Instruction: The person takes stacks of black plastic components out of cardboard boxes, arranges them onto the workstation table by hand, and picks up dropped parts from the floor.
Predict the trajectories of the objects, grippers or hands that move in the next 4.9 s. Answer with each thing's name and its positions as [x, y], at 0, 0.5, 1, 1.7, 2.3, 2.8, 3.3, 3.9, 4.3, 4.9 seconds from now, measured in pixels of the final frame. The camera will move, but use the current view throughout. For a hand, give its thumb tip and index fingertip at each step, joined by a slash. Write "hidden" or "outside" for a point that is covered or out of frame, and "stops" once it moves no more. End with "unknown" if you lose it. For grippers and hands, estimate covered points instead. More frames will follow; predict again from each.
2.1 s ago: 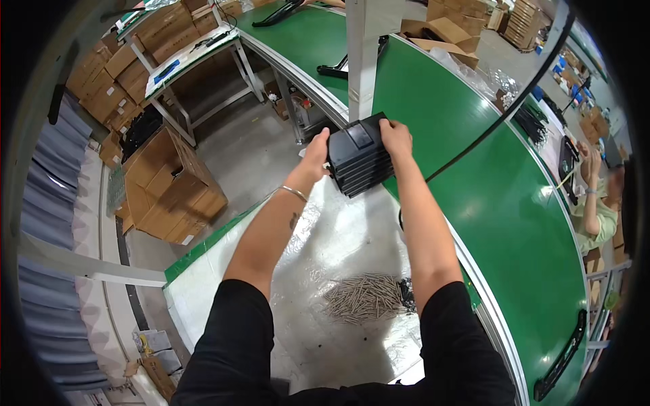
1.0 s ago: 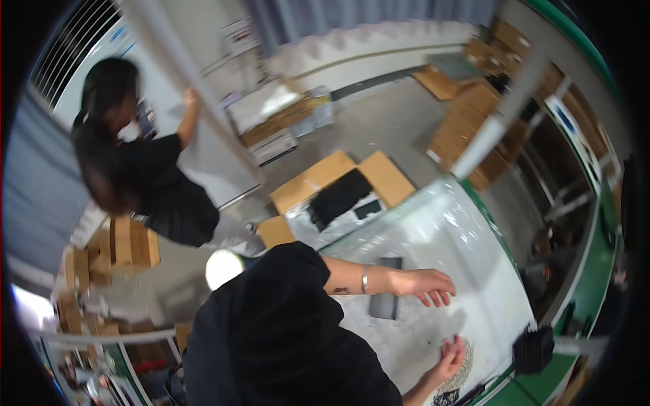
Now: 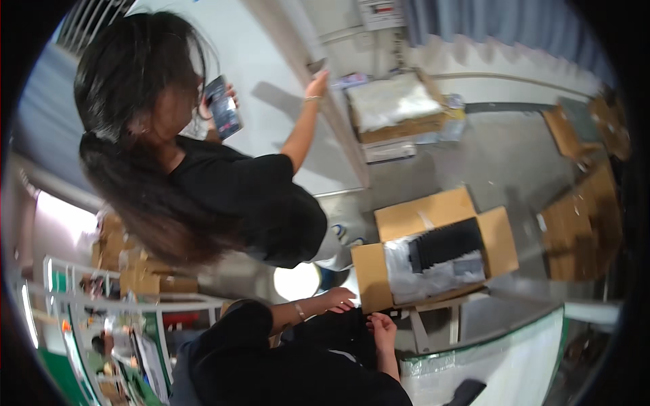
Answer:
stack of black plastic covers: [429, 250] [429, 250] [424, 248] [422, 250] [422, 250] [423, 256] [429, 240] [517, 249] hidden hidden
left hand: [355, 295]/[354, 299] [372, 279]/[372, 285] [412, 243]/[405, 254] [406, 246]/[402, 255] [405, 242]/[409, 258] [419, 261]/[408, 257] [423, 246]/[411, 232] [502, 242]/[522, 192] unknown
right hand: [374, 316]/[373, 313] [376, 281]/[375, 282] [426, 252]/[442, 245] [430, 247]/[445, 242] [434, 248]/[446, 246] [430, 254]/[439, 251] [437, 244]/[444, 241] [510, 270]/[522, 274] outside unknown

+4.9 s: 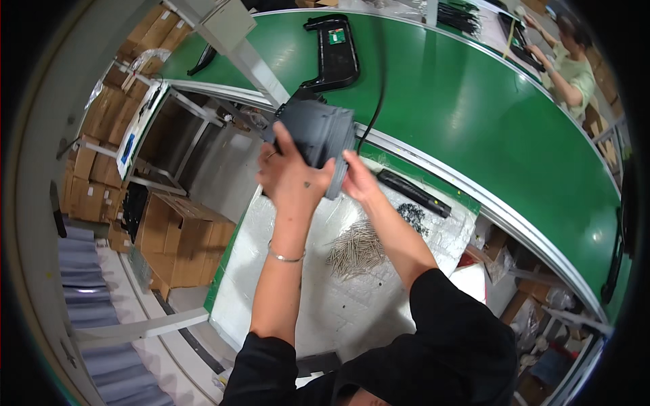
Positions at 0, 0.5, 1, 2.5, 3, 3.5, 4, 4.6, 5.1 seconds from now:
stack of black plastic covers: [313, 142] [335, 141] [334, 144] [326, 143] stops
single black plastic cover: [318, 363] [318, 363] [318, 363] [318, 363] [318, 363] [265, 348] hidden hidden hidden
left hand: [324, 163]/[276, 126] [343, 143]/[308, 115] [338, 139]/[302, 111] [316, 193]/[285, 166] [292, 377]/[277, 375] [319, 395]/[315, 390] [299, 363]/[304, 357] [291, 350]/[301, 350] [293, 350]/[302, 352]
right hand: [344, 151]/[336, 143] [365, 147]/[359, 146] [353, 147]/[374, 156] [359, 186]/[362, 178] [335, 347]/[320, 331] [275, 351]/[254, 342] [275, 346]/[269, 343] [276, 340]/[267, 334] [275, 346]/[272, 338]

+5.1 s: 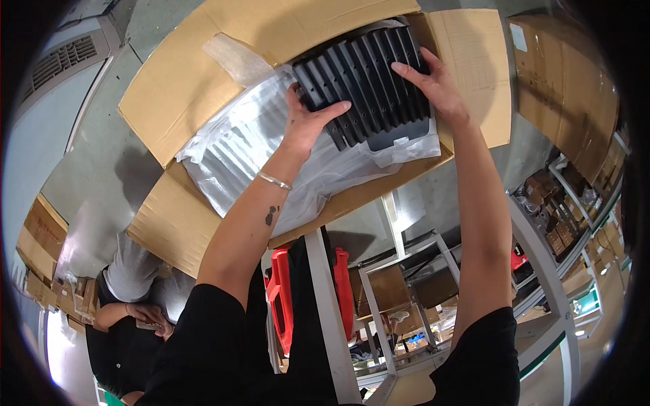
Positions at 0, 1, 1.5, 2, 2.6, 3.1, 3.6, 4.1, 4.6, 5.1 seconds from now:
stack of black plastic covers: [363, 86] outside outside [411, 402] outside outside [452, 399] [455, 400] outside outside
white plastic packing sheet: [264, 157] [195, 352] outside [369, 379] [361, 383] [386, 388] [390, 378] [348, 346] [327, 230] [327, 230]
left hand: [351, 108]/[308, 84] outside outside outside outside outside outside/[464, 401] outside outside outside
right hand: [397, 67]/[407, 52] outside outside [410, 399]/[409, 390] [414, 405]/[417, 398] [442, 399]/[445, 396] [443, 389]/[445, 385] [445, 385]/[449, 382] outside unknown

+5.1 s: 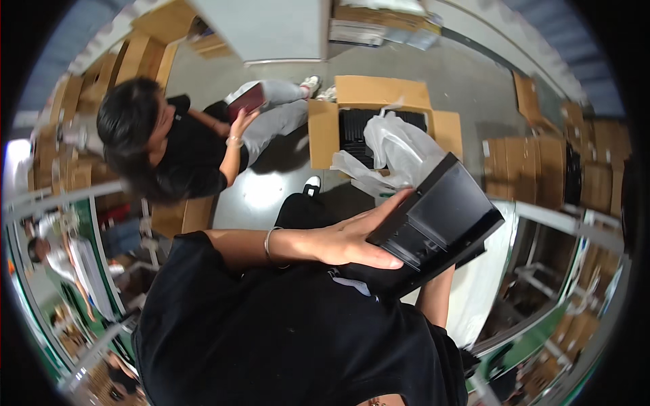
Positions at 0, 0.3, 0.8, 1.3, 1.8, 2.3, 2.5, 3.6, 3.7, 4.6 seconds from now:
stack of black plastic covers: [435, 225] [387, 194] [366, 192] [339, 199] [464, 313] [481, 337] [482, 330] [480, 331] [478, 332] [480, 343]
left hand: [395, 266]/[409, 195] [350, 259]/[350, 163] [334, 256]/[330, 160] [313, 228]/[330, 203] [479, 321]/[466, 316] [501, 334]/[494, 332] [504, 325]/[495, 323] [499, 331]/[492, 328] [498, 330]/[492, 328] [494, 342]/[492, 339]

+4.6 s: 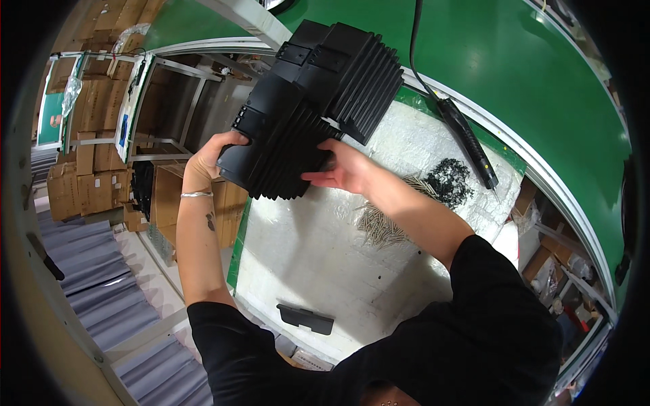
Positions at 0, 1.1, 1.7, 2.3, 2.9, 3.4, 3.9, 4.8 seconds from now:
stack of black plastic covers: [276, 139] [279, 147] [285, 153] [283, 161] [283, 157] [282, 158] [296, 162] [296, 162]
small stack of black plastic covers: hidden hidden hidden hidden hidden hidden [240, 163] [306, 261]
left hand: [243, 138]/[249, 140] [225, 158]/[241, 152] [230, 165]/[264, 156] [231, 180]/[260, 168] [225, 181]/[248, 164] [223, 181]/[246, 163] [217, 188]/[239, 171] [290, 278]/[296, 273]
right hand: [323, 147]/[313, 153] [251, 119]/[258, 92] [259, 121]/[262, 87] [256, 135]/[256, 107] [261, 129]/[256, 112] [260, 124]/[259, 126] [241, 130]/[242, 122] [317, 221]/[317, 199]

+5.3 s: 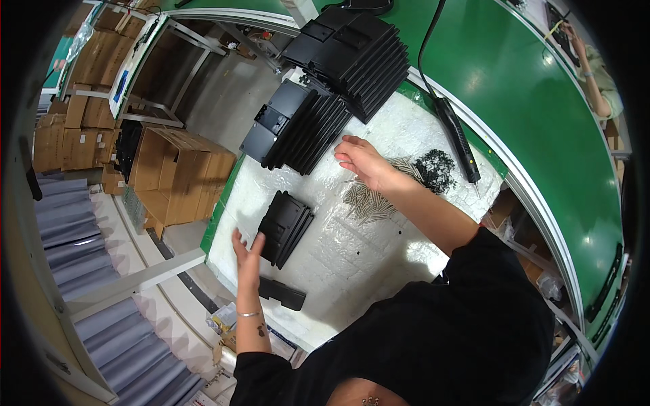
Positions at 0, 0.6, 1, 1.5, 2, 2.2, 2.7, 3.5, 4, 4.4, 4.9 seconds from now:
small stack of black plastic covers: [285, 227] [285, 221] [288, 221] [291, 220] [287, 226] [288, 225] [282, 229] [285, 228] [300, 216] [307, 214] [337, 185]
thin metal pin: hidden hidden hidden hidden hidden hidden hidden hidden [314, 183] [375, 158] hidden
left hand: [257, 234]/[238, 228] [283, 207]/[265, 190] [282, 220]/[270, 210] [295, 243]/[275, 232] [283, 239]/[269, 226] [291, 246]/[272, 227] [281, 245]/[265, 215] [273, 241]/[266, 237] [290, 232]/[276, 226] [293, 233]/[284, 226] [321, 206]/[309, 196]
right hand: [335, 146]/[340, 139] [343, 140]/[343, 135] [344, 148]/[344, 141] [316, 211]/[314, 190] [311, 220]/[294, 200] [310, 222]/[293, 201] [299, 221]/[288, 194] [299, 218]/[301, 192] [323, 186]/[321, 173] [359, 191]/[359, 186] [380, 174]/[378, 163]

